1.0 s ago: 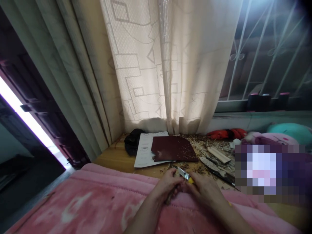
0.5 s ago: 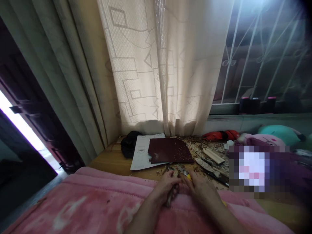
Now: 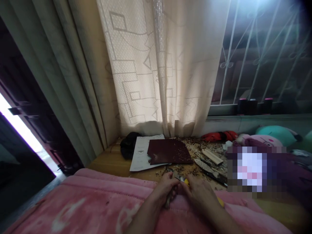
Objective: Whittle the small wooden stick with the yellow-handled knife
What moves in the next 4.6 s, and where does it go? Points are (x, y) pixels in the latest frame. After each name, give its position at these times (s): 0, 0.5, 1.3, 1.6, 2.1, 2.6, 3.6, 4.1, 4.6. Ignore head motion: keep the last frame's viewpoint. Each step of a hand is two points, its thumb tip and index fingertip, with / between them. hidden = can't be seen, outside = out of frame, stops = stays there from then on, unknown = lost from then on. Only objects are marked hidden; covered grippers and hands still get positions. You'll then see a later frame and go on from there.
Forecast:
left hand: (179, 183)/(179, 180) (179, 183)/(178, 181) (179, 175)/(179, 181) (180, 176)/(180, 182) (180, 175)/(179, 182) (180, 175)/(179, 182) (183, 187)/(181, 182) (183, 187)/(181, 180) (180, 187)/(181, 180)
right hand: (184, 182)/(188, 185) (185, 182)/(188, 184) (186, 183)/(188, 184) (192, 186)/(189, 183) (192, 184)/(190, 182) (191, 184)/(189, 183) (190, 185)/(190, 183) (190, 184)/(190, 183) (188, 184)/(188, 183)

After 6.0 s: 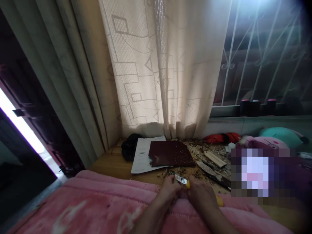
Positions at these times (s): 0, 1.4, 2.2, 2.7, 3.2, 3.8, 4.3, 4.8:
yellow-handled utility knife: (189, 185) (189, 184) (194, 177) (193, 178) (191, 182) stops
small carved wooden stick: (175, 190) (174, 187) (177, 185) (177, 183) (176, 186) stops
right hand: (190, 186)/(190, 185) (191, 184)/(190, 184) (195, 179)/(194, 179) (195, 180)/(193, 180) (192, 183)/(191, 182) (190, 184)/(191, 182) (191, 183)/(191, 182) (190, 182)/(190, 180)

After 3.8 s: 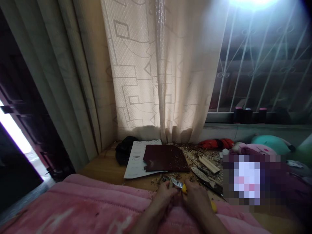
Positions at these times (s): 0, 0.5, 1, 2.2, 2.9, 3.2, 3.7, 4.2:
small carved wooden stick: (170, 192) (170, 193) (171, 193) (170, 202) (169, 201) (170, 200) (170, 198) (169, 201)
left hand: (179, 190)/(179, 186) (179, 191)/(178, 189) (178, 193)/(178, 189) (181, 191)/(180, 191) (181, 192)/(181, 190) (181, 190)/(181, 190) (180, 191)/(180, 190) (181, 192)/(181, 194)

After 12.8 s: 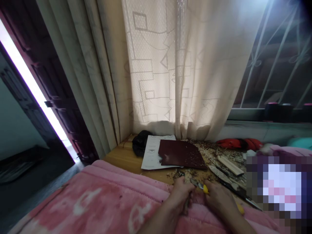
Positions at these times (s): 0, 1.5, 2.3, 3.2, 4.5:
yellow-handled utility knife: (206, 190) (206, 190) (205, 190) (205, 189) (210, 184)
small carved wooden stick: (187, 194) (186, 197) (186, 198) hidden (188, 188)
left hand: (195, 187)/(194, 184) (197, 188)/(196, 189) (199, 189)/(199, 190) unknown
right hand: (207, 190)/(205, 189) (206, 190)/(206, 190) (205, 190)/(205, 189) (204, 189)/(205, 189) (213, 188)/(211, 187)

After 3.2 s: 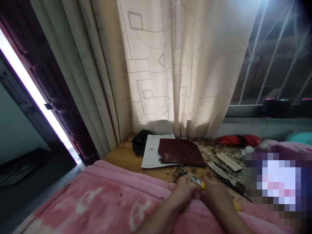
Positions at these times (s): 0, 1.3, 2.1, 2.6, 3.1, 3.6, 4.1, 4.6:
yellow-handled utility knife: (204, 185) (209, 181) (207, 180) (208, 176) (210, 181) (208, 181) (208, 184) (205, 190)
small carved wooden stick: hidden (187, 185) (185, 190) (186, 190) (186, 193) (188, 196) (186, 193) (185, 197)
right hand: (203, 186)/(204, 185) (212, 184)/(210, 184) (210, 182)/(207, 180) (209, 179)/(208, 178) (211, 183)/(210, 183) (210, 183)/(209, 183) (211, 186)/(209, 186) (208, 191)/(204, 190)

